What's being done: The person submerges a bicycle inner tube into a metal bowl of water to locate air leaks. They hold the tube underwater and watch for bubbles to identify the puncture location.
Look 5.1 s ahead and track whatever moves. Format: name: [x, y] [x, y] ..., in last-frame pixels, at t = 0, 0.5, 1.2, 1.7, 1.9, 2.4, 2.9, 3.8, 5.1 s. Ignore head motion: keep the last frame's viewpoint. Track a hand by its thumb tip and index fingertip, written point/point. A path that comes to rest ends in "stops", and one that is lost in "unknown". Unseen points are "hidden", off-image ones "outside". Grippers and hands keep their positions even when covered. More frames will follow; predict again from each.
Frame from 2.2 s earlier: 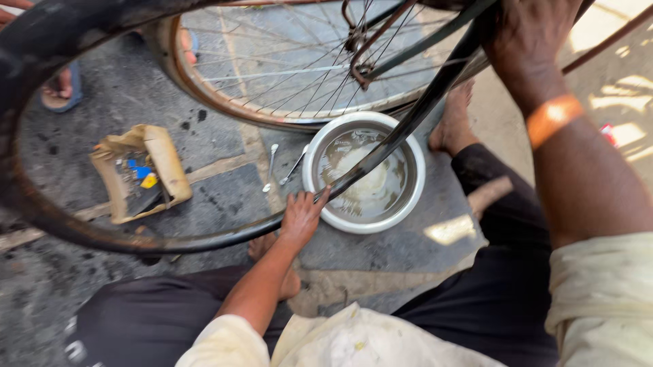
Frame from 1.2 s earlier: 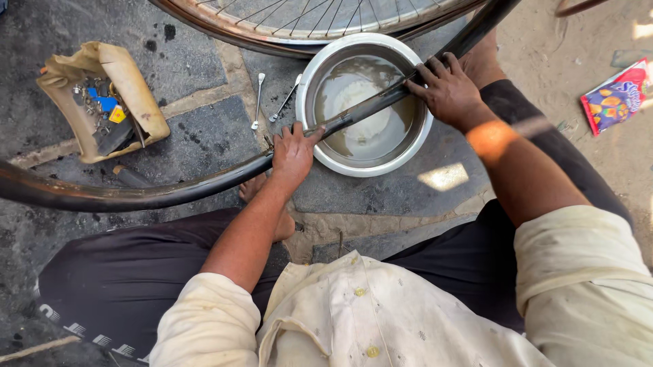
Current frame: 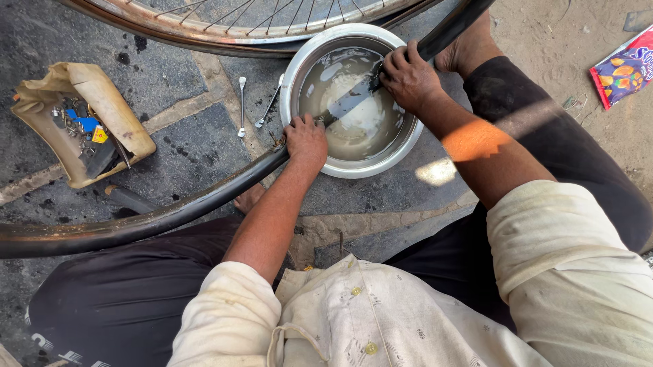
black bicycle inner tube: [339, 107] [337, 109] [332, 115] [317, 138] [324, 136] [337, 131] [350, 132] [377, 152] [369, 152]
left hand: [314, 145]/[313, 131] [318, 146]/[312, 131] [306, 141]/[314, 127] [290, 161]/[295, 134] [307, 169]/[305, 130] [337, 154]/[321, 133] [342, 149]/[335, 131] [378, 167]/[371, 141] [382, 172]/[376, 142]
right hand: [389, 88]/[381, 70] [385, 88]/[382, 72] [382, 89]/[378, 75] [352, 116]/[355, 106] [359, 128]/[361, 118] [372, 159]/[376, 156] [375, 188]/[370, 168] [383, 199]/[392, 184] [381, 200]/[392, 185]

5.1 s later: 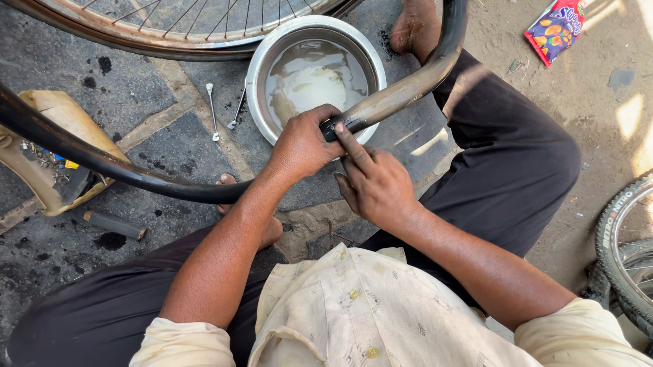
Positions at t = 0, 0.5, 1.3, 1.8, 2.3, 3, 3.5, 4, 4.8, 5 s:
black bicycle inner tube: [335, 126] [333, 124] [330, 128] [333, 127] [339, 123] [331, 131] [315, 106] [311, 113] stops
left hand: [350, 142]/[340, 117] [347, 146]/[341, 129] [346, 148]/[354, 120] [341, 148]/[339, 113] [344, 149]/[340, 108] [338, 153]/[345, 116] [315, 140]/[301, 76] [285, 147]/[294, 122] [298, 143]/[294, 123] [300, 141]/[294, 121]
right hand: [354, 171]/[361, 153] [365, 149]/[372, 134] [359, 159]/[366, 149] [365, 140]/[372, 139] [358, 163]/[366, 155] [381, 127]/[386, 99] [389, 71]/[394, 39] [351, 98]/[360, 83] [346, 94]/[358, 86] [344, 96]/[359, 87]

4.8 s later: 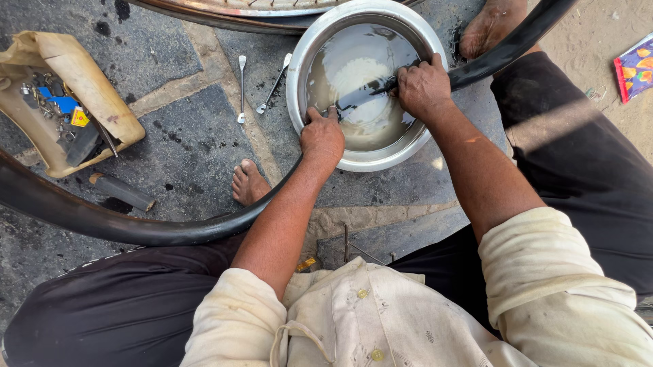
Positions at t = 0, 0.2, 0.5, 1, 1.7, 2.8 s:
black bicycle inner tube: [349, 102] [350, 103] [349, 104] [349, 104] [348, 105] [379, 139]
left hand: [329, 134]/[327, 109] [331, 132]/[328, 107] [331, 132]/[327, 108] [331, 130]/[327, 110] [329, 132]/[329, 111] [378, 158]/[375, 140]
right hand: [393, 88]/[408, 81] [390, 90]/[409, 83] [390, 91]/[407, 80] [392, 88]/[408, 80] [390, 89]/[407, 79] [431, 128]/[441, 104]

